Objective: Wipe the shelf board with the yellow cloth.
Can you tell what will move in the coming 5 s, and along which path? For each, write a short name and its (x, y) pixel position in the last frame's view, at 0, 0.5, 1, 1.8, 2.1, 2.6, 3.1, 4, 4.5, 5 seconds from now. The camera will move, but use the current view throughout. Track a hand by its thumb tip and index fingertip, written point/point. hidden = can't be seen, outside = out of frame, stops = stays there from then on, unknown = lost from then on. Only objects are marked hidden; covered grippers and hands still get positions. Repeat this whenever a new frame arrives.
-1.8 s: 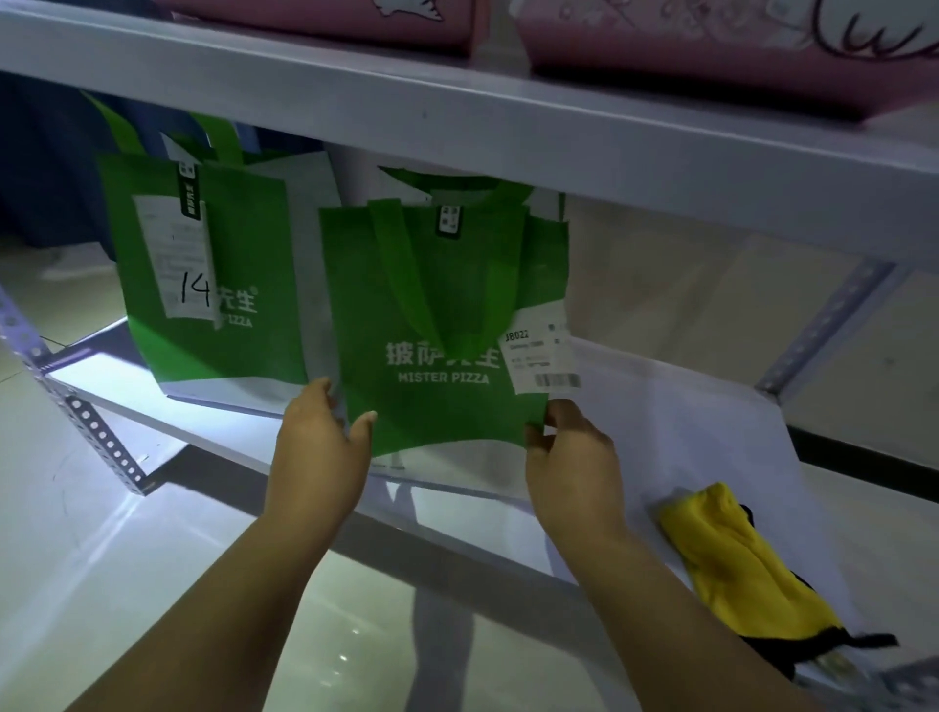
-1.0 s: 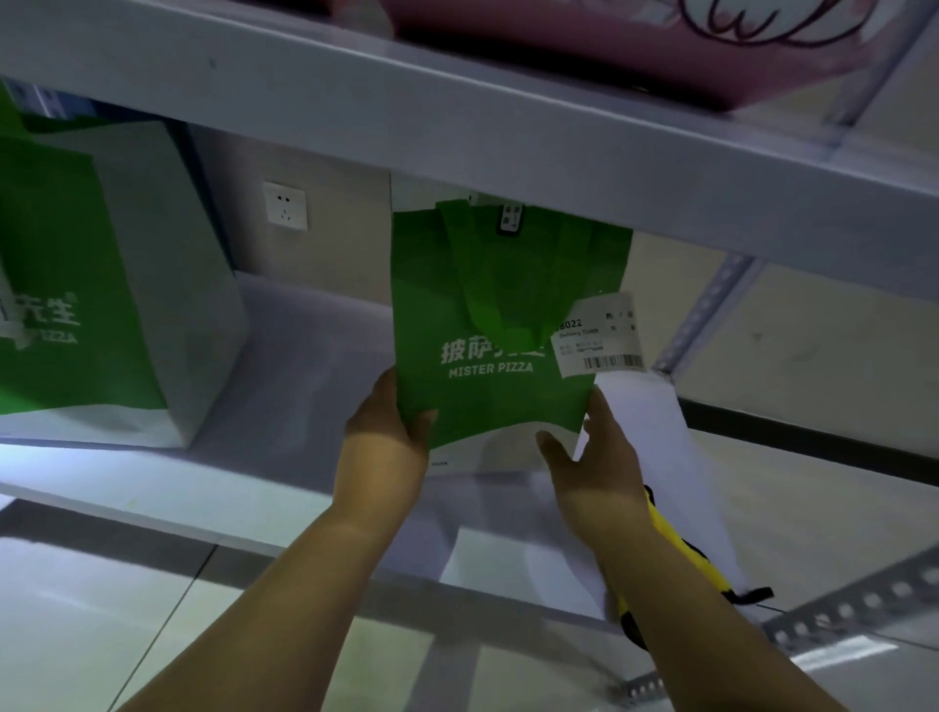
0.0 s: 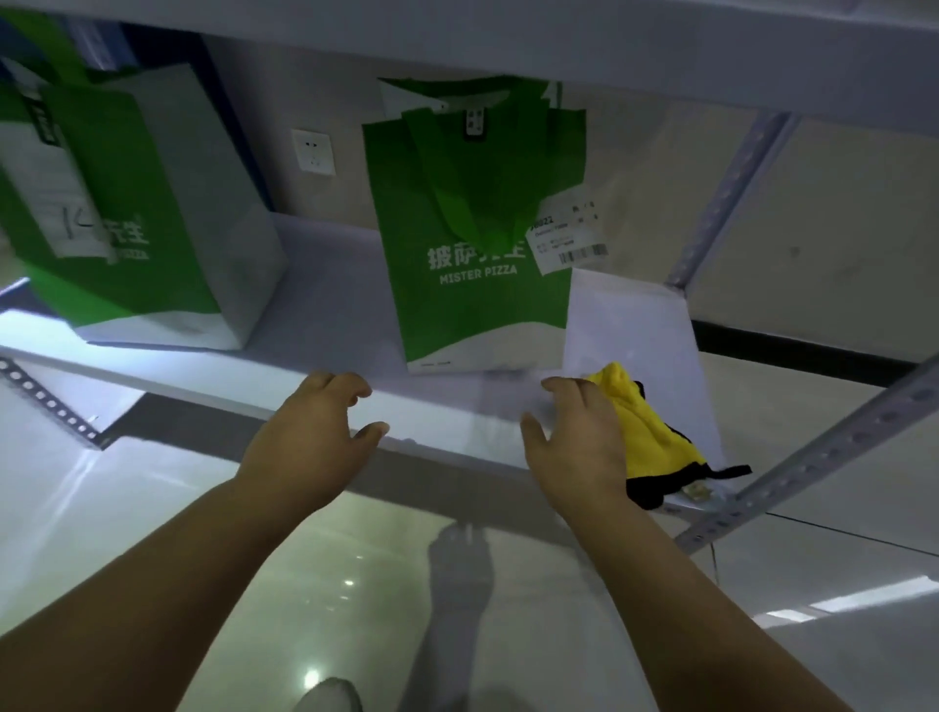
green pizza bag with receipt marked 14: (132, 213) (132, 213) (158, 216) (286, 208) (275, 213) stops
yellow cloth with black trim: (648, 437) (648, 437) (648, 437) (648, 437) (648, 437) (638, 420) (624, 435) (227, 375) (182, 332) (151, 260)
left hand: (385, 417)/(368, 382) (151, 394)/(136, 370) (97, 305)/(15, 273) (210, 305)/(178, 277) (255, 350)/(249, 322) (439, 426)/(435, 407) (452, 469)/(452, 447) (96, 361)/(96, 348) (64, 351)/(59, 350) (46, 340)/(59, 329)
right hand: (527, 413)/(547, 381) (291, 369)/(314, 331) (190, 320)/(227, 273) (317, 320)/(351, 279) (358, 357)/(378, 343) (587, 412)/(605, 390) (598, 438)/(622, 405) (156, 380)/(168, 337) (111, 326)/(128, 295) (102, 261)/(111, 239)

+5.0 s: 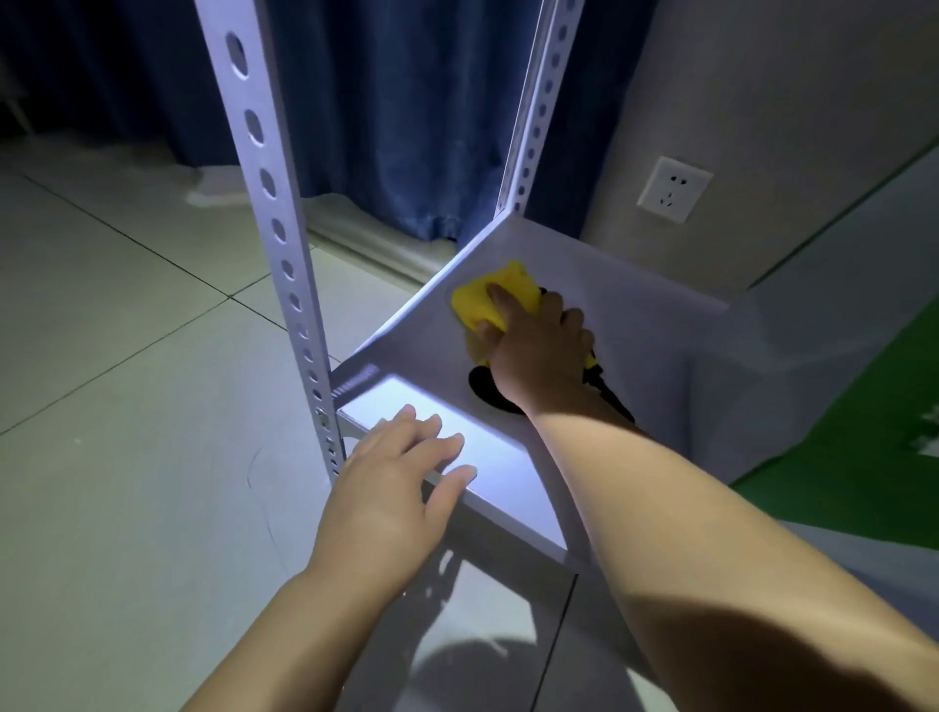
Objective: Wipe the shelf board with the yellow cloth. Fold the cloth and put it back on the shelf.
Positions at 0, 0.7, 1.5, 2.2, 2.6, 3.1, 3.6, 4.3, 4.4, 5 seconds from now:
yellow cloth with black trim: (502, 311) (496, 360) (511, 423) hidden hidden hidden hidden hidden hidden hidden
left hand: (465, 465)/(463, 438) (465, 465)/(460, 443) (466, 534)/(453, 496) unknown
right hand: (488, 319)/(495, 285) (497, 372)/(487, 336) (505, 441)/(506, 402) unknown

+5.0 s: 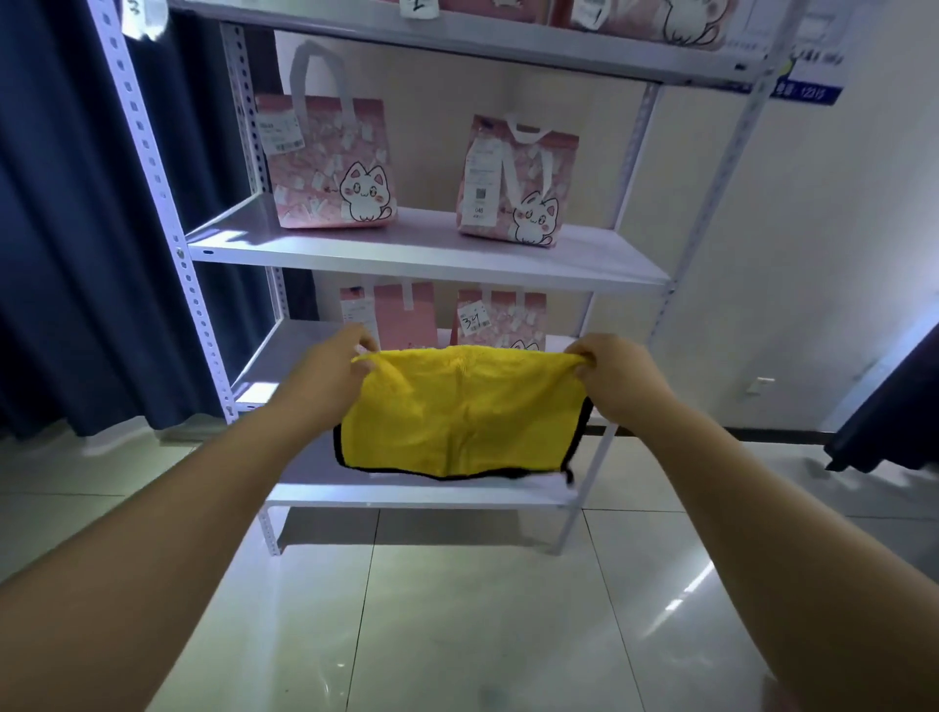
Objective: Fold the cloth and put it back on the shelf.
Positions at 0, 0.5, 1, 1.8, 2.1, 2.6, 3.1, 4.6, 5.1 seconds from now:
yellow cloth with black trim: (462, 411) (475, 375) (458, 357) (447, 381) (446, 376) (444, 385) (440, 382) (634, 274) (648, 231)
left hand: (368, 359)/(375, 351) (362, 345)/(363, 333) (347, 334)/(337, 302) (344, 310)/(322, 320) (407, 322)/(401, 328) (431, 333)/(456, 333) (409, 369)/(399, 336) (578, 270)/(572, 263) (606, 220)/(602, 212)
right hand: (589, 361)/(562, 354) (627, 301)/(586, 295) (626, 297)/(590, 296) (558, 314)/(578, 316) (491, 325)/(497, 321) (444, 356)/(444, 337) (494, 317)/(466, 294) (667, 279)/(661, 273) (673, 233)/(673, 229)

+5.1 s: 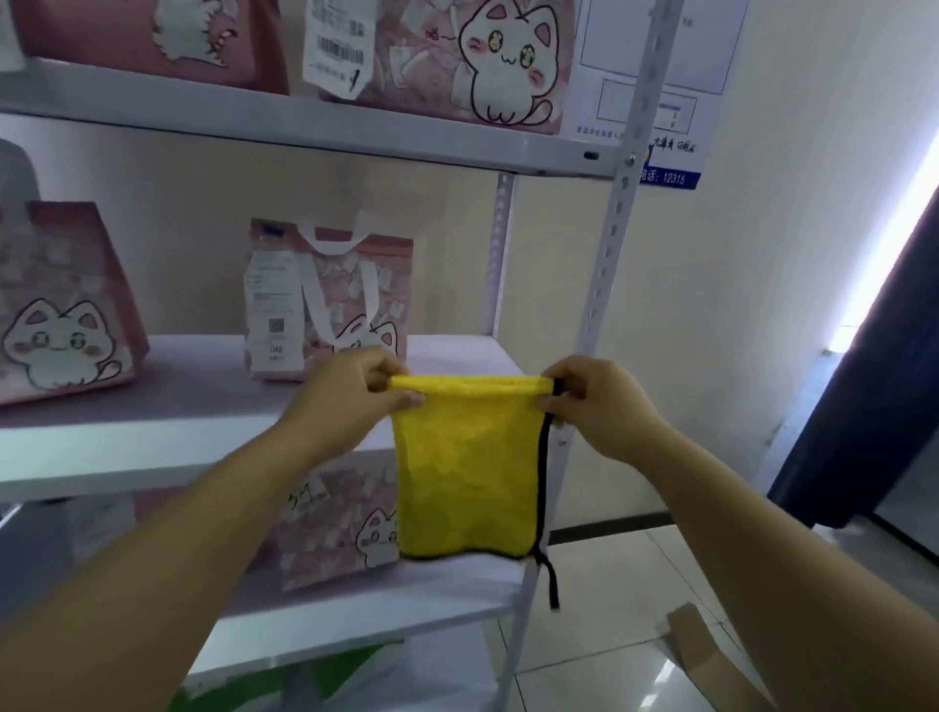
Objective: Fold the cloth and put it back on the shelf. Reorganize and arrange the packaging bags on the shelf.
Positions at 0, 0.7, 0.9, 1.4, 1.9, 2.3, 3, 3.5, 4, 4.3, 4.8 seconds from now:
yellow cloth with black trim: (469, 467) (460, 393) (463, 398) (461, 408) (469, 398) (495, 394) (506, 401) stops
left hand: (425, 395)/(416, 383) (423, 378)/(420, 363) (430, 373)/(419, 358) (442, 412)/(444, 392) (439, 393)/(441, 378) (476, 397)/(478, 382) (431, 384)/(427, 371) (267, 426)/(262, 419) (79, 374)/(73, 364) outside outside
right hand: (541, 399)/(540, 393) (507, 376)/(508, 362) (505, 372)/(509, 355) (477, 396)/(463, 394) (465, 414)/(484, 404) (487, 408)/(491, 396) (486, 364)/(483, 374) (389, 369)/(388, 377) (250, 335)/(249, 343) (94, 239)/(112, 253) outside

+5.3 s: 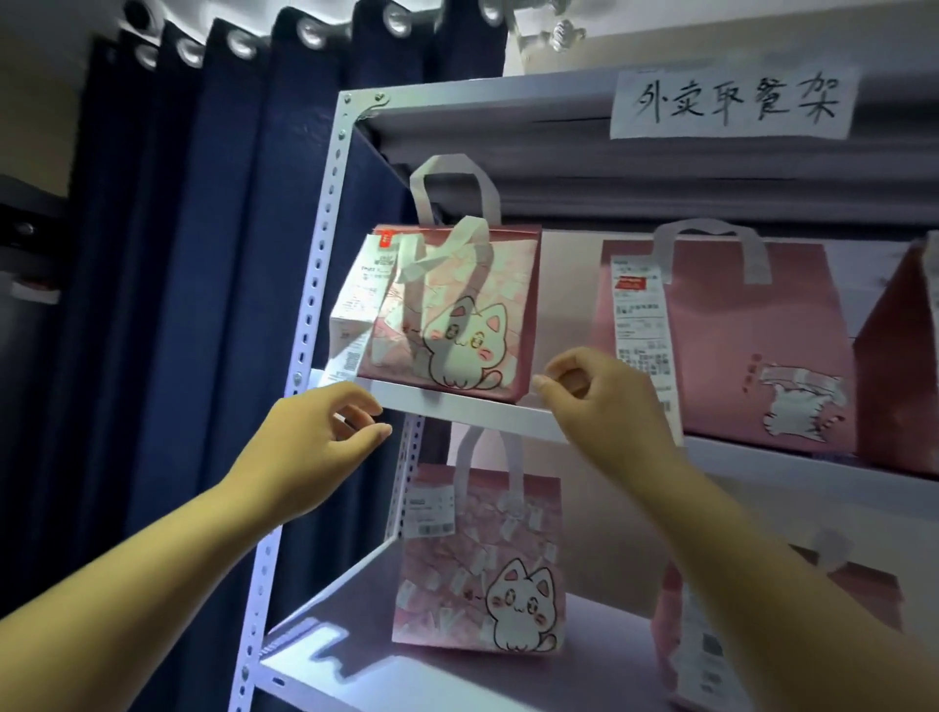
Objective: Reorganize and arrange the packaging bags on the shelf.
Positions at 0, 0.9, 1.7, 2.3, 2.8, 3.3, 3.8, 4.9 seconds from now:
pink cat bag with long receipt marked 3: (448, 311) (486, 313) (490, 339) (588, 605) (630, 651) (646, 655) (625, 617) (625, 617)
pink cat bag with receipt marked 1: (902, 360) (902, 360) (902, 360) (902, 360) (902, 360) (902, 360) (902, 360) outside
left hand: (391, 426)/(385, 421) (355, 318)/(366, 306) (251, 378)/(245, 353) outside/(429, 699) (532, 711)/(514, 663) outside/(521, 665) (562, 639)/(540, 593) outside/(934, 369)
right hand: (535, 375)/(542, 369) (538, 328)/(539, 343) (661, 422)/(653, 444) outside outside outside outside/(809, 709) outside

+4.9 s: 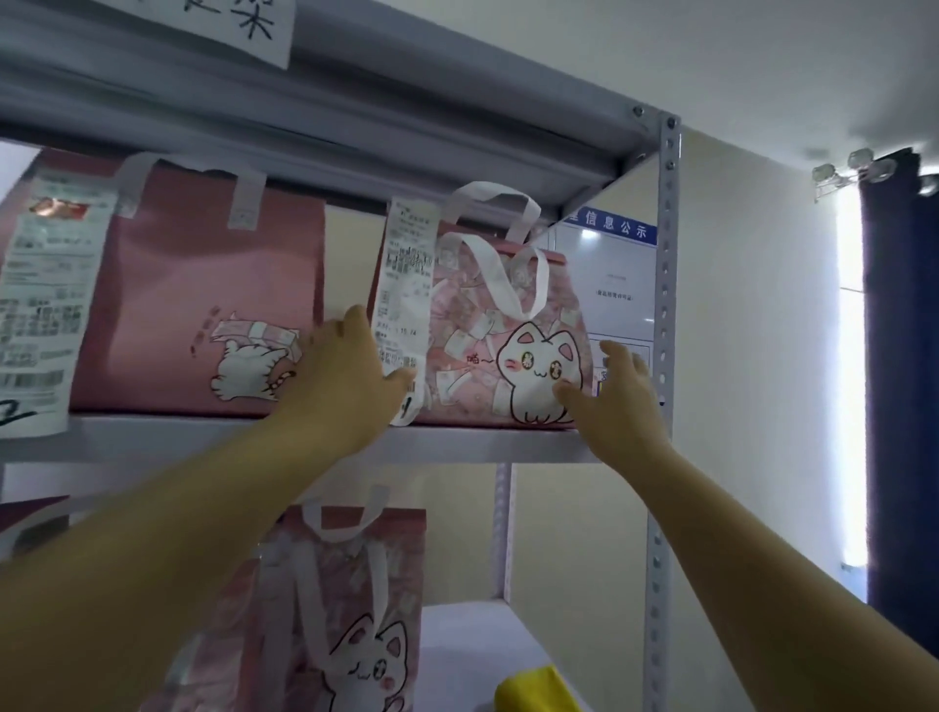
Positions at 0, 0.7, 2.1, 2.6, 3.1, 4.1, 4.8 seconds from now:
pink cat bag with receipt marked 1: (484, 330) (511, 295) outside outside outside outside outside
plain pink bag with receipt marked 2: (169, 291) (169, 291) (169, 291) (169, 291) (169, 291) (169, 291) (24, 278)
left hand: (410, 364)/(369, 319) (420, 384)/(403, 340) unknown
right hand: (558, 381)/(598, 342) (577, 374)/(630, 328) unknown

